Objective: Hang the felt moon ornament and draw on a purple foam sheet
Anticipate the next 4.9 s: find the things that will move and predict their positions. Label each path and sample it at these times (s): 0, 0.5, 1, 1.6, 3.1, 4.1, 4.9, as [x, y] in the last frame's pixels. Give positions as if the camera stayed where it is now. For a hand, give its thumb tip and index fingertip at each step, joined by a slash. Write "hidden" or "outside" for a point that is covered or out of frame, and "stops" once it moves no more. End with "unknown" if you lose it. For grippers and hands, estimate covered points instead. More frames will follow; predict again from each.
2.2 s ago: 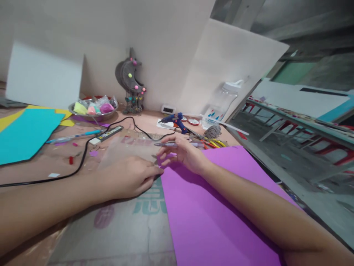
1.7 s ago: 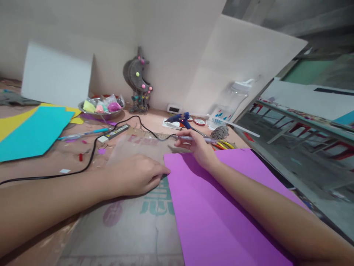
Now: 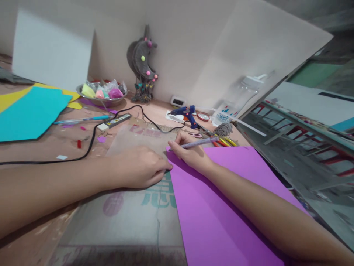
translucent purple pen: [194, 144] [191, 145] [191, 146] [198, 143] [195, 165] [216, 142] [191, 139]
left hand: [162, 170]/[169, 171] [162, 169]/[168, 171] [162, 170]/[169, 171] [161, 169]/[169, 171] [160, 171]/[163, 175] [161, 169]/[170, 170] [162, 169]/[170, 170]
right hand: [167, 141]/[177, 146] [164, 144]/[174, 148] [167, 144]/[176, 148] [175, 146]/[183, 148] [171, 183]/[183, 182] [187, 146]/[192, 143] [169, 140]/[178, 144]

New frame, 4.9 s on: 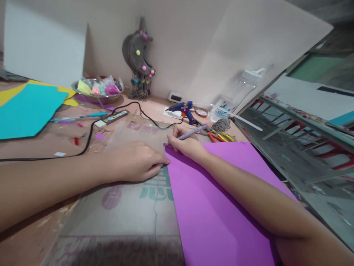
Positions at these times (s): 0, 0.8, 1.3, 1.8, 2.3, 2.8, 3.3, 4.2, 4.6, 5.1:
translucent purple pen: [189, 134] [193, 133] [201, 130] [197, 135] [194, 135] [198, 134] [202, 134] [213, 135] [208, 136] [208, 138]
right hand: [166, 136]/[175, 139] [175, 135]/[182, 137] [181, 132]/[187, 136] [176, 134]/[184, 138] [173, 135]/[183, 138] [180, 135]/[187, 138] [186, 137]/[192, 138] [191, 137]/[199, 140] [187, 136]/[196, 140] [191, 141]/[199, 142]

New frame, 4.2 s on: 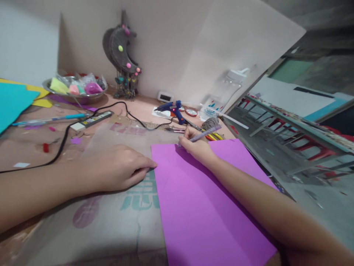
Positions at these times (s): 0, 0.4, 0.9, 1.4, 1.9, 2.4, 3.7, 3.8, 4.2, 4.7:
translucent purple pen: [201, 135] [197, 136] [197, 138] [200, 138] [206, 145] [204, 145] [210, 147] [211, 146] [214, 127] [188, 149]
left hand: [145, 167]/[155, 168] [145, 168]/[155, 168] [145, 168]/[155, 169] [145, 168]/[155, 168] [145, 169]/[155, 168] [145, 169]/[155, 169] [145, 169]/[155, 168] [145, 168]/[155, 168] [145, 168]/[156, 168] [125, 135]/[127, 139]
right hand: [179, 137]/[187, 141] [176, 137]/[185, 141] [180, 142]/[187, 142] [182, 145]/[190, 147] [179, 142]/[188, 147] [179, 141]/[189, 147] [183, 146]/[193, 152] [184, 142]/[192, 149] [204, 120]/[199, 129] [184, 138]/[186, 146]

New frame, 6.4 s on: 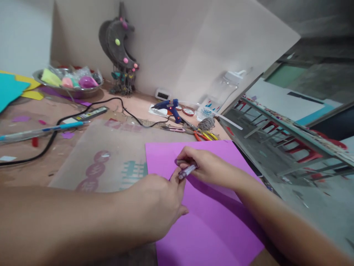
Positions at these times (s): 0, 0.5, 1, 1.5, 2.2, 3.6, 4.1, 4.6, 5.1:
translucent purple pen: [188, 171] [188, 161] [175, 142] [175, 142] [177, 149] [195, 131] [193, 134] [188, 134] [187, 134]
left hand: [183, 212]/[178, 187] [174, 208]/[186, 183] [168, 205]/[186, 183] [166, 206]/[186, 184] [171, 206]/[181, 189] [154, 159]/[153, 159] [150, 159]/[150, 159] [148, 158]/[145, 159] [147, 155]/[144, 159]
right hand: [186, 168]/[180, 165] [185, 162]/[176, 161] [173, 145]/[171, 145] [172, 147]/[171, 147] [180, 149]/[173, 147] [195, 109]/[178, 133] [169, 129]/[176, 137] [168, 134]/[177, 138] [167, 135]/[176, 138]

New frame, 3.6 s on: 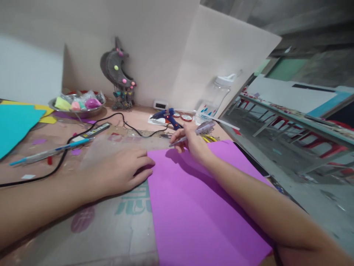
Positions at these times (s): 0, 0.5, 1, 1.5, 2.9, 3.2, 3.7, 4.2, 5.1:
translucent purple pen: [188, 137] [187, 140] [184, 140] [183, 140] [185, 141] [187, 140] [188, 144] [192, 159] [190, 161]
left hand: [152, 167]/[153, 167] [149, 168]/[150, 168] [148, 167]/[146, 168] [147, 163]/[144, 168] [145, 164]/[143, 168] [145, 165]/[144, 167] [147, 166]/[146, 169] [152, 176]/[163, 172] [151, 176]/[164, 173]
right hand: [185, 117]/[173, 140] [164, 137]/[173, 145] [166, 142]/[174, 145] [165, 143]/[173, 145] [169, 146]/[176, 146] [170, 145]/[178, 148] [176, 136]/[175, 135] [171, 153]/[170, 151] [171, 154]/[169, 156]

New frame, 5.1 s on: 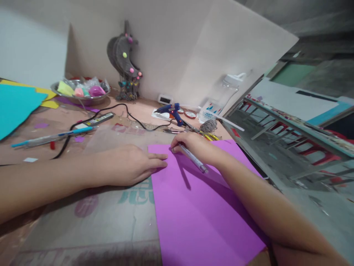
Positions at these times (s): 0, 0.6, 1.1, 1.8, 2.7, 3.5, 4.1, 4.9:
translucent purple pen: [192, 157] [190, 154] [191, 156] [195, 118] [199, 134] [179, 154] [179, 152] [191, 137]
left hand: [154, 169]/[167, 167] [155, 169]/[166, 165] [155, 170]/[166, 166] [155, 170]/[166, 166] [154, 170]/[166, 167] [156, 169]/[165, 166] [156, 169]/[165, 166] [169, 166]/[168, 148]
right hand: [174, 149]/[172, 151] [173, 143]/[171, 147] [175, 142]/[172, 142] [184, 130]/[182, 127] [183, 131]/[179, 135] [170, 145]/[167, 146] [169, 145]/[168, 147] [178, 130]/[180, 130]

